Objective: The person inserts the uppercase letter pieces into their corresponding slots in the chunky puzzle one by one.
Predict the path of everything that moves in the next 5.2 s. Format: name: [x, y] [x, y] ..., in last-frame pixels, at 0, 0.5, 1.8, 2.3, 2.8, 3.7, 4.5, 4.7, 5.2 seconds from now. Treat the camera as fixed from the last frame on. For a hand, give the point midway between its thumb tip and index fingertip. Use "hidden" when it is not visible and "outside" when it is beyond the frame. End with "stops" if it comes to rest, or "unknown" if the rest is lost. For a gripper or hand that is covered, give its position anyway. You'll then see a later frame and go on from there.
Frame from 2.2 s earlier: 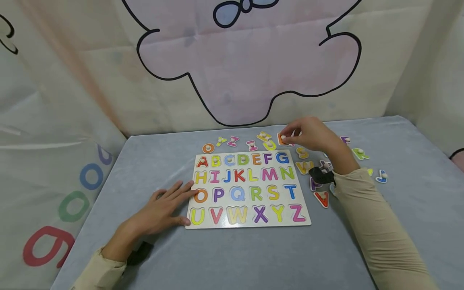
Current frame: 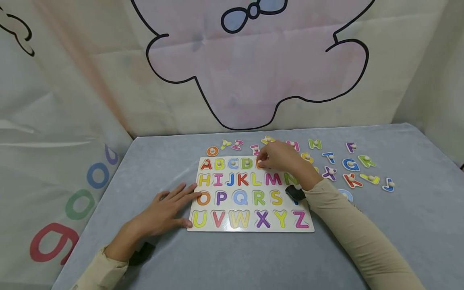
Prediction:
purple letter F piece: [352, 147] [352, 147] hidden [352, 148] [351, 147] [319, 138] [274, 150] [271, 156] [271, 161]
right hand: [261, 164] [263, 164] [336, 160] [360, 148] [358, 148] [324, 139] [279, 150] [276, 155] [275, 161]

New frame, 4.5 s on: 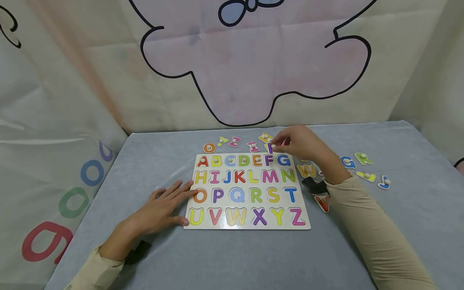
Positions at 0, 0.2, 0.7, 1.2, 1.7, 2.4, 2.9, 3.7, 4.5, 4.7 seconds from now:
purple letter F piece: [272, 148] [268, 154] [268, 159] stops
blue letter G piece: [348, 162] [348, 162] [348, 162] [348, 162] [348, 162] [348, 162] [348, 162] [347, 163] [343, 160] [334, 152]
right hand: [276, 149] [273, 153] [272, 159] [272, 161] [272, 161] [296, 140] [314, 151] [351, 164] [347, 161] [336, 155]

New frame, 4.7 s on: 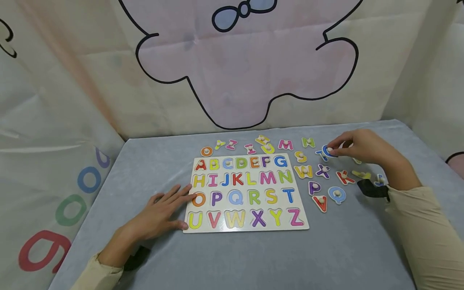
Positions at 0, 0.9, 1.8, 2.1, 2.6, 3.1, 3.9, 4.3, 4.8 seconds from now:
blue letter G piece: [329, 151] [281, 153] [281, 161] stops
yellow letter H piece: [262, 140] [262, 140] [262, 140] [262, 140] [261, 139] [261, 140] [255, 135] [226, 147] [201, 171]
right hand: [332, 153] [284, 155] [282, 162] [278, 150] [268, 138] [265, 138] [258, 135] [230, 147] [203, 171]

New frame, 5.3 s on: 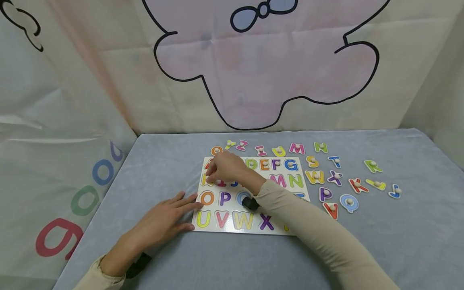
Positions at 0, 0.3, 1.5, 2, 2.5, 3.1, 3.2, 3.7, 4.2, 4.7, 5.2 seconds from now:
pink letter I piece: [261, 151] [261, 151] [261, 151] [261, 151] [261, 150] [260, 147] [259, 144] [240, 153] [218, 163] [224, 177] [224, 179]
right hand: [209, 181] [209, 181] [305, 146] [273, 150] [264, 150] [263, 147] [262, 146] [242, 155] [220, 163] [224, 176] [225, 180]

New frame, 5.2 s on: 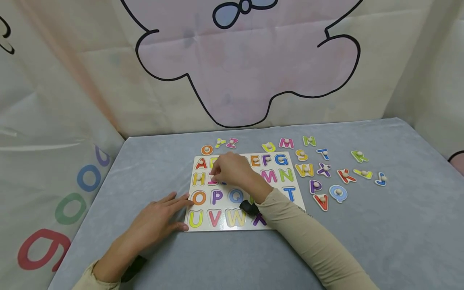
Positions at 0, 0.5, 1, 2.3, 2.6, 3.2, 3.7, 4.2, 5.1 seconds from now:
blue letter J piece: [381, 179] [381, 179] [381, 179] [381, 179] [382, 179] [377, 169] [373, 165] [357, 150] [274, 146]
right hand: [214, 179] [214, 179] [216, 171] [387, 174] [389, 180] [384, 170] [380, 165] [362, 152] [277, 148]

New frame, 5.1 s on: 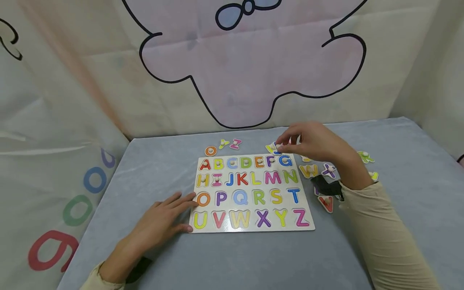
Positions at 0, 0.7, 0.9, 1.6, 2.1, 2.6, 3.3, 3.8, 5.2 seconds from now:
blue letter J piece: [278, 148] [234, 167] [231, 171] [230, 180] stops
red letter K piece: [352, 177] [352, 177] [352, 177] [352, 177] [352, 177] [352, 177] [352, 177] [352, 177] [336, 164]
right hand: [281, 150] [236, 167] [234, 172] [233, 182] [231, 182] [233, 181] [280, 163] [354, 173] [341, 168]

